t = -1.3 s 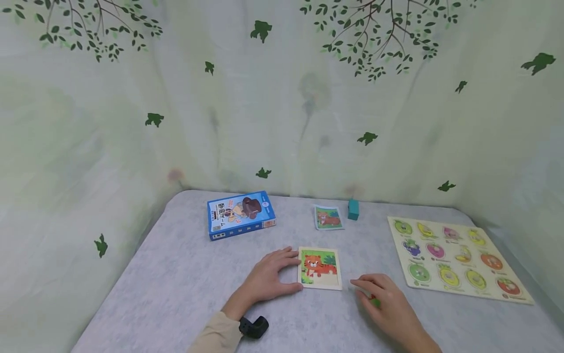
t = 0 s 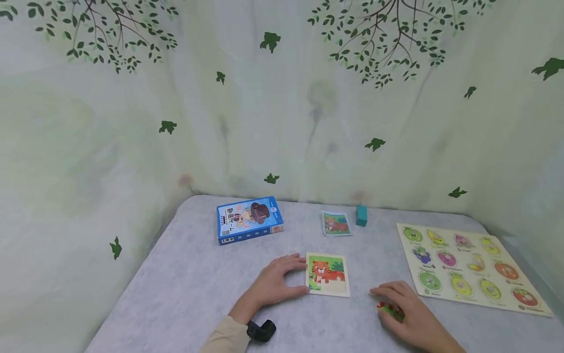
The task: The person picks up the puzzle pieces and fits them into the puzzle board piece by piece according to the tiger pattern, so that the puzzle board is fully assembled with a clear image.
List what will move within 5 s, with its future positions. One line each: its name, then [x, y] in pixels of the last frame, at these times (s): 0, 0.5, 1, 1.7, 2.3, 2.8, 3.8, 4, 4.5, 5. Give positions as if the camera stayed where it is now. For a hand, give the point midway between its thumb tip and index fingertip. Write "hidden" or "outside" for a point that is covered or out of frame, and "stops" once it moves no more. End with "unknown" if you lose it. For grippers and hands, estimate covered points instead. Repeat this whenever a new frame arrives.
tiger puzzle piece with green grass and orange edge: [388, 309] [386, 307] [387, 308] [383, 305] [380, 301] [380, 297] [374, 297] stops

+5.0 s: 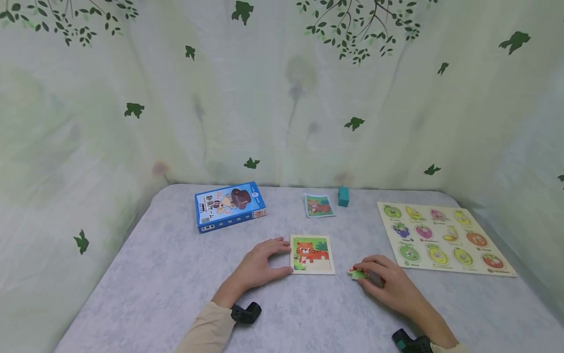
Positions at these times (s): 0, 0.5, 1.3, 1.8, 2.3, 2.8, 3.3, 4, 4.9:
tiger puzzle piece with green grass and orange edge: [357, 274] [354, 271] [347, 263] [342, 260] [335, 257] [328, 257] [325, 258] [320, 259] [310, 264]
right hand: [348, 275] [346, 273] [338, 266] [332, 262] [325, 261] [318, 259] [314, 260] [309, 260] [303, 269]

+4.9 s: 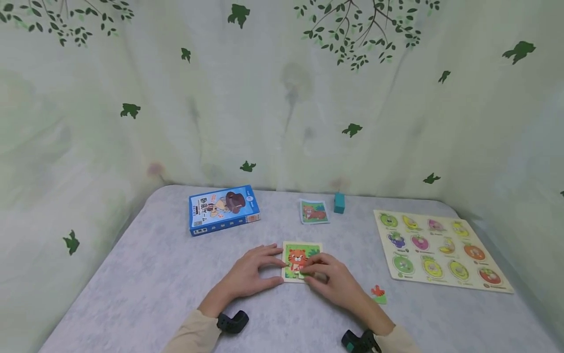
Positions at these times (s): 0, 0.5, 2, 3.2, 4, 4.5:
right hand: [294, 276] [293, 276] [293, 276] [297, 274] [340, 282] [354, 279]

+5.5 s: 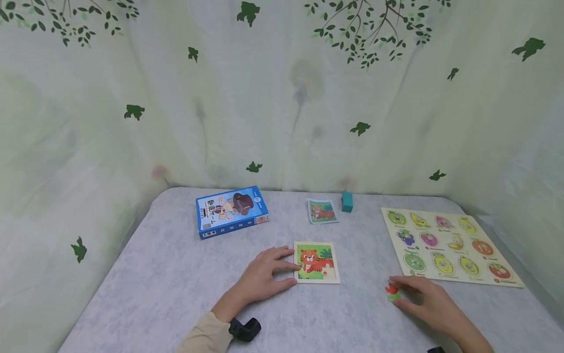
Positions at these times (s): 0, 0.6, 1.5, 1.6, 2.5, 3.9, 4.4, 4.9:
orange and green corner puzzle piece: [393, 292] [391, 293] [385, 284] [383, 283] [361, 272] [332, 271] [329, 271] [327, 273]
right hand: [382, 291] [380, 290] [373, 283] [371, 282] [349, 273] [322, 273] stops

